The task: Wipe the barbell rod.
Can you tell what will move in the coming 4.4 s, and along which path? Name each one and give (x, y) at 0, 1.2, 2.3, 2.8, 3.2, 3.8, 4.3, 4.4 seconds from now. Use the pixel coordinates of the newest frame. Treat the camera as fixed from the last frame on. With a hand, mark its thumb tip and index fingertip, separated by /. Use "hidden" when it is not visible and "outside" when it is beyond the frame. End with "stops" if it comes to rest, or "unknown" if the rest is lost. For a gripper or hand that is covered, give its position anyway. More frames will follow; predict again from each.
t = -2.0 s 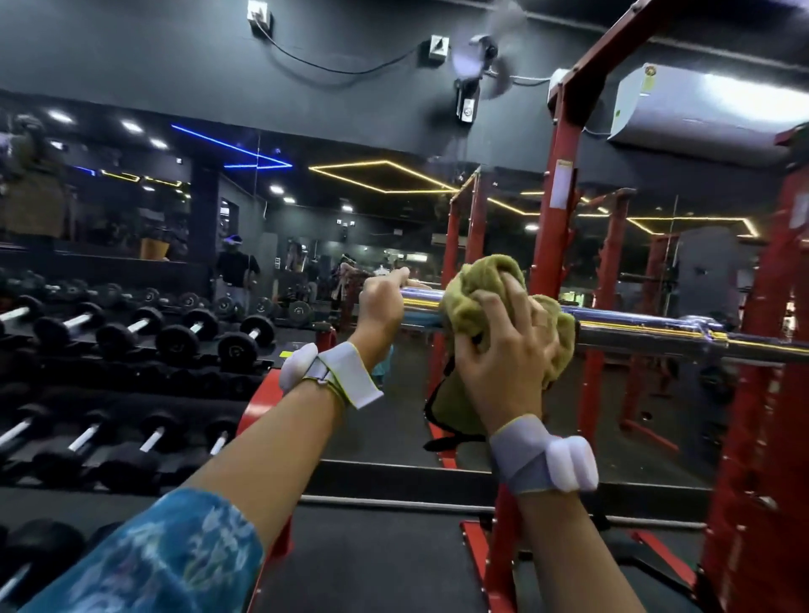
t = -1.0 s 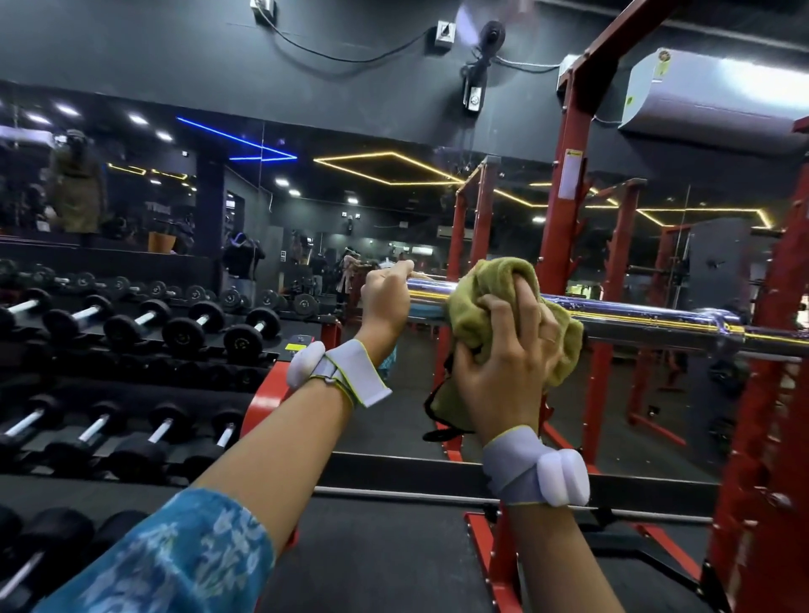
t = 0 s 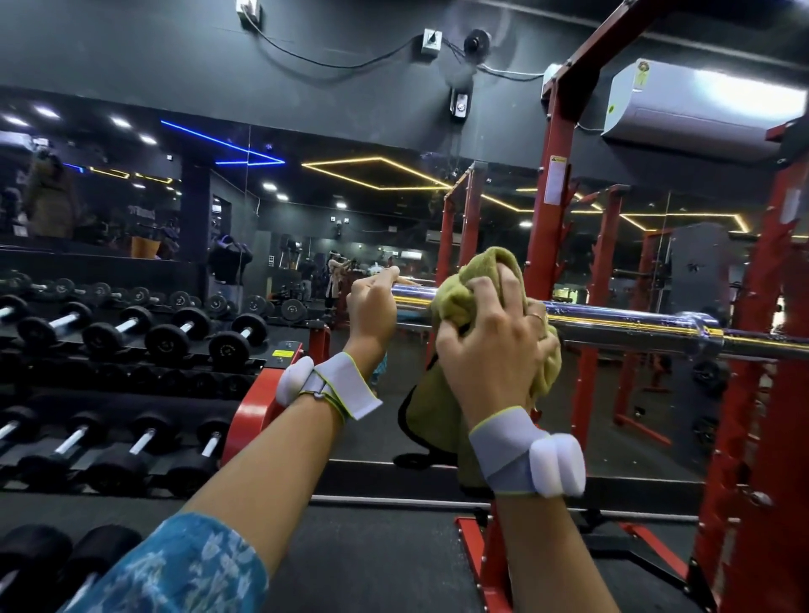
olive green cleaning cloth: (483, 346) (464, 345) (546, 368) (558, 371) (560, 370) (569, 381) (581, 377) (592, 375)
left hand: (394, 267)/(411, 290) (398, 271)/(416, 291) (495, 271)/(468, 291) (495, 272)/(460, 296) (493, 273)/(460, 293) (493, 274)/(456, 302) (486, 286)/(456, 314) (485, 287)/(457, 316)
right hand: (448, 323)/(469, 285) (426, 347)/(433, 303) (513, 370)/(527, 330) (529, 369)/(541, 331) (523, 368)/(531, 331) (539, 372)/(551, 338) (553, 355)/(559, 322) (568, 341)/(581, 309)

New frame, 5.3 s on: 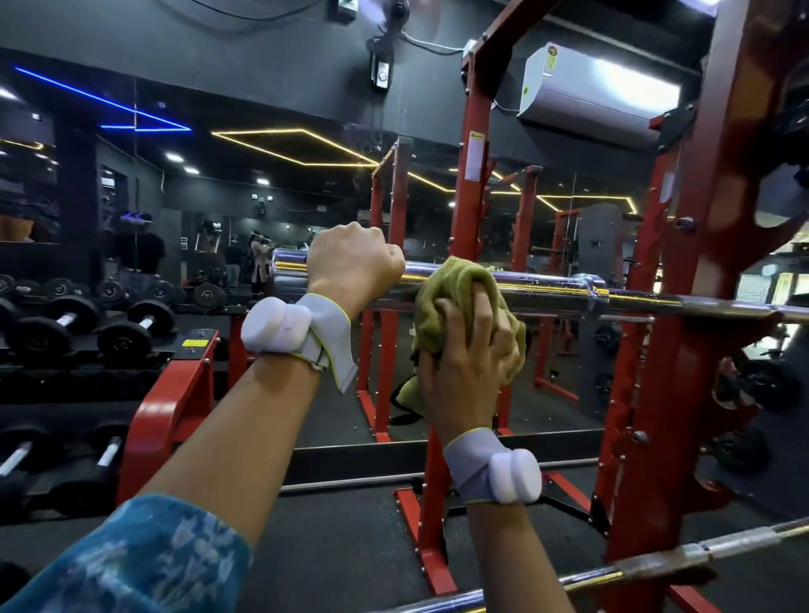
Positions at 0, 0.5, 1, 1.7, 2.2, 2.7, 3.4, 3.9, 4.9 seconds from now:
olive green cleaning cloth: (465, 326) (452, 330) (472, 338) (517, 351) (537, 344) (555, 333) (520, 321) (521, 321) (522, 334)
left hand: (385, 235)/(366, 249) (389, 234)/(362, 261) (460, 246)/(435, 258) (463, 258)/(430, 282) stops
right hand: (425, 336)/(441, 302) (417, 341)/(432, 308) (440, 343)/(460, 304) (501, 333)/(531, 297) (531, 319)/(547, 284) (548, 304)/(555, 272) (491, 299)/(486, 265) (494, 297)/(490, 262) (503, 309)/(508, 274)

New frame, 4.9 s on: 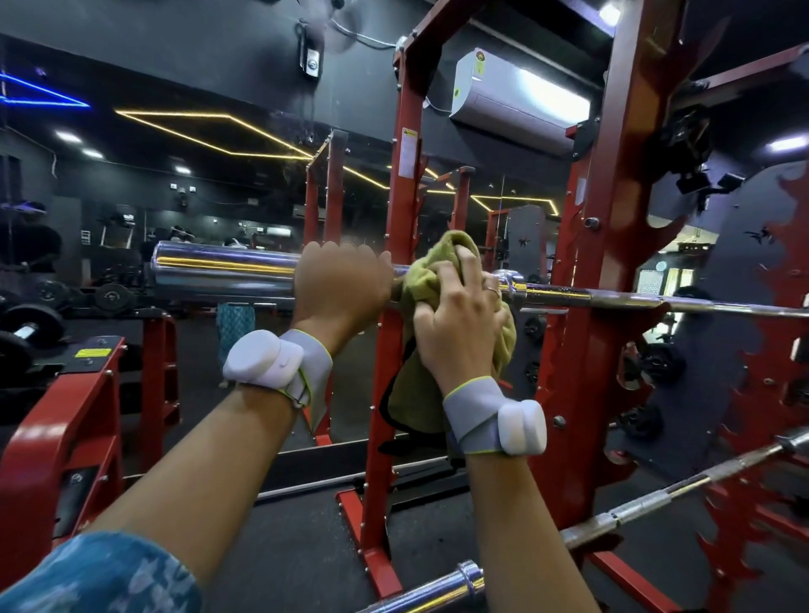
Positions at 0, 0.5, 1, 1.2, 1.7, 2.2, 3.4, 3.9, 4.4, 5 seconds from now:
olive green cleaning cloth: (445, 329) (425, 328) (430, 333) (452, 322) (464, 320) (461, 391) (436, 315) (445, 316) (441, 318) (456, 324)
right hand: (425, 304)/(431, 268) (402, 306)/(404, 270) (411, 314)/(423, 272) (432, 273)/(446, 244) (448, 269)/(459, 251) (466, 344)/(490, 319) (408, 270)/(421, 246) (417, 279)/(428, 252) (416, 272)/(429, 249) (437, 274)/(449, 253)

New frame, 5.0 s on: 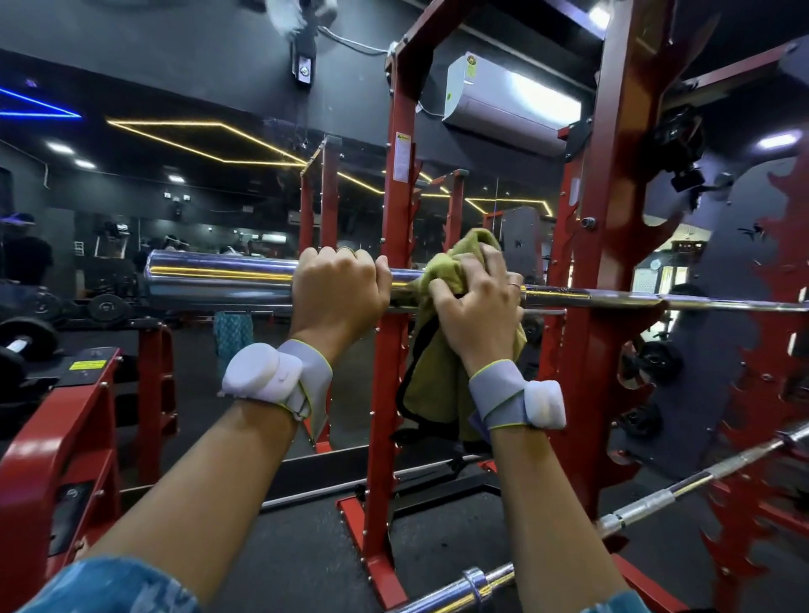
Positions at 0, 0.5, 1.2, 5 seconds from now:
olive green cleaning cloth: (458, 329) (457, 328) (316, 313) (478, 398)
left hand: (379, 256)/(348, 280) (379, 259)/(353, 285) (216, 214)/(211, 250) (465, 294)/(431, 277)
right hand: (437, 279)/(448, 258) (443, 271)/(453, 259) (254, 250)/(272, 228) (527, 325)/(517, 317)

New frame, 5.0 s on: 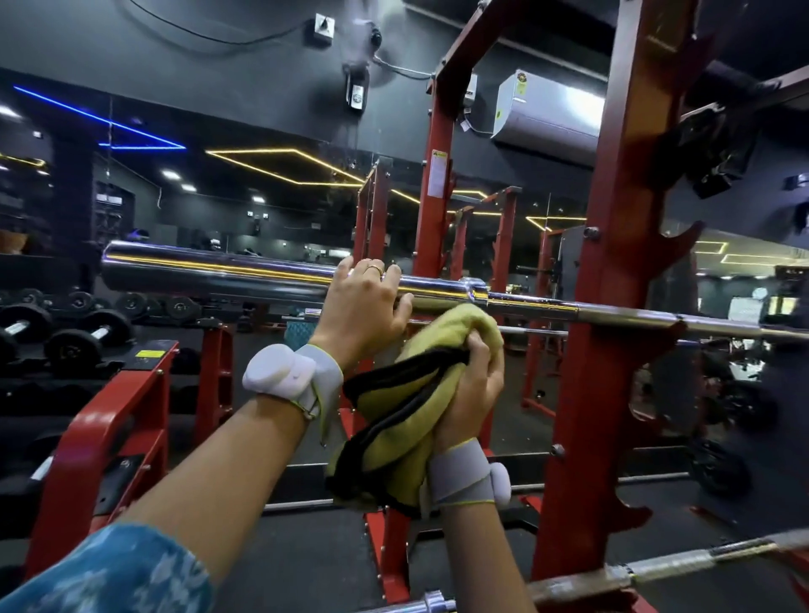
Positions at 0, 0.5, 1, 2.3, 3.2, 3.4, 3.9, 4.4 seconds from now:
olive green cleaning cloth: (415, 402) (473, 324) (517, 349) (531, 354) (515, 351) (533, 356) (558, 355) (566, 354)
left hand: (410, 296)/(390, 280) (428, 284)/(412, 294) (477, 282)/(454, 294) (478, 281)/(454, 286) (478, 283)/(454, 287) (475, 281)/(454, 287) (493, 281)/(448, 278) (486, 282)/(447, 285)
right hand: (469, 330)/(467, 323) (452, 276)/(473, 258) (503, 322)/(543, 282) (506, 330)/(511, 309) (489, 330)/(498, 307) (514, 328)/(525, 312) (542, 327)/(547, 312) (543, 333)/(546, 314)

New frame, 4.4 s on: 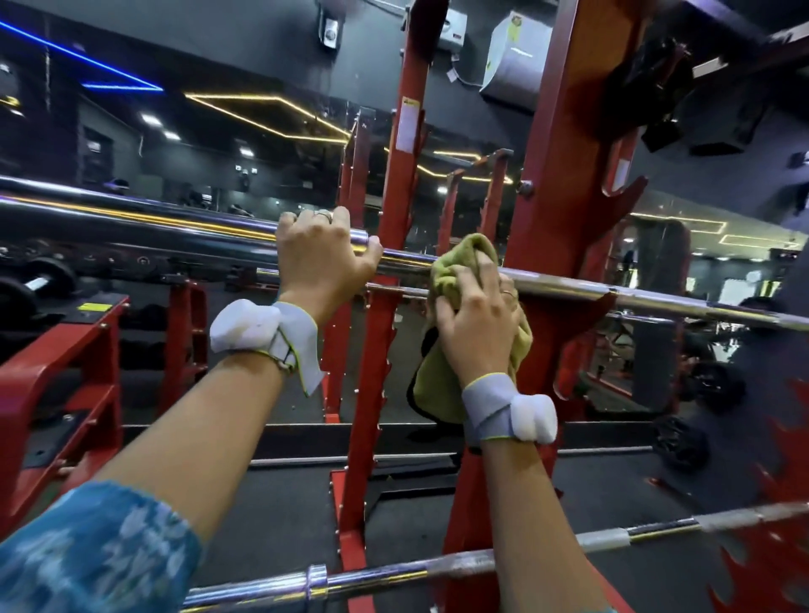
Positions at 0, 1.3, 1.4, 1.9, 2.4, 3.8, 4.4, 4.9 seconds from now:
olive green cleaning cloth: (465, 324) (464, 300) (461, 300) (455, 286) (425, 300) (424, 313) (377, 350) (380, 364)
right hand: (439, 298)/(450, 277) (431, 236)/(416, 216) (424, 242)/(410, 230) (425, 223)/(425, 219) (401, 240)/(392, 247) (383, 308)/(399, 280) (425, 284)/(442, 289) unknown

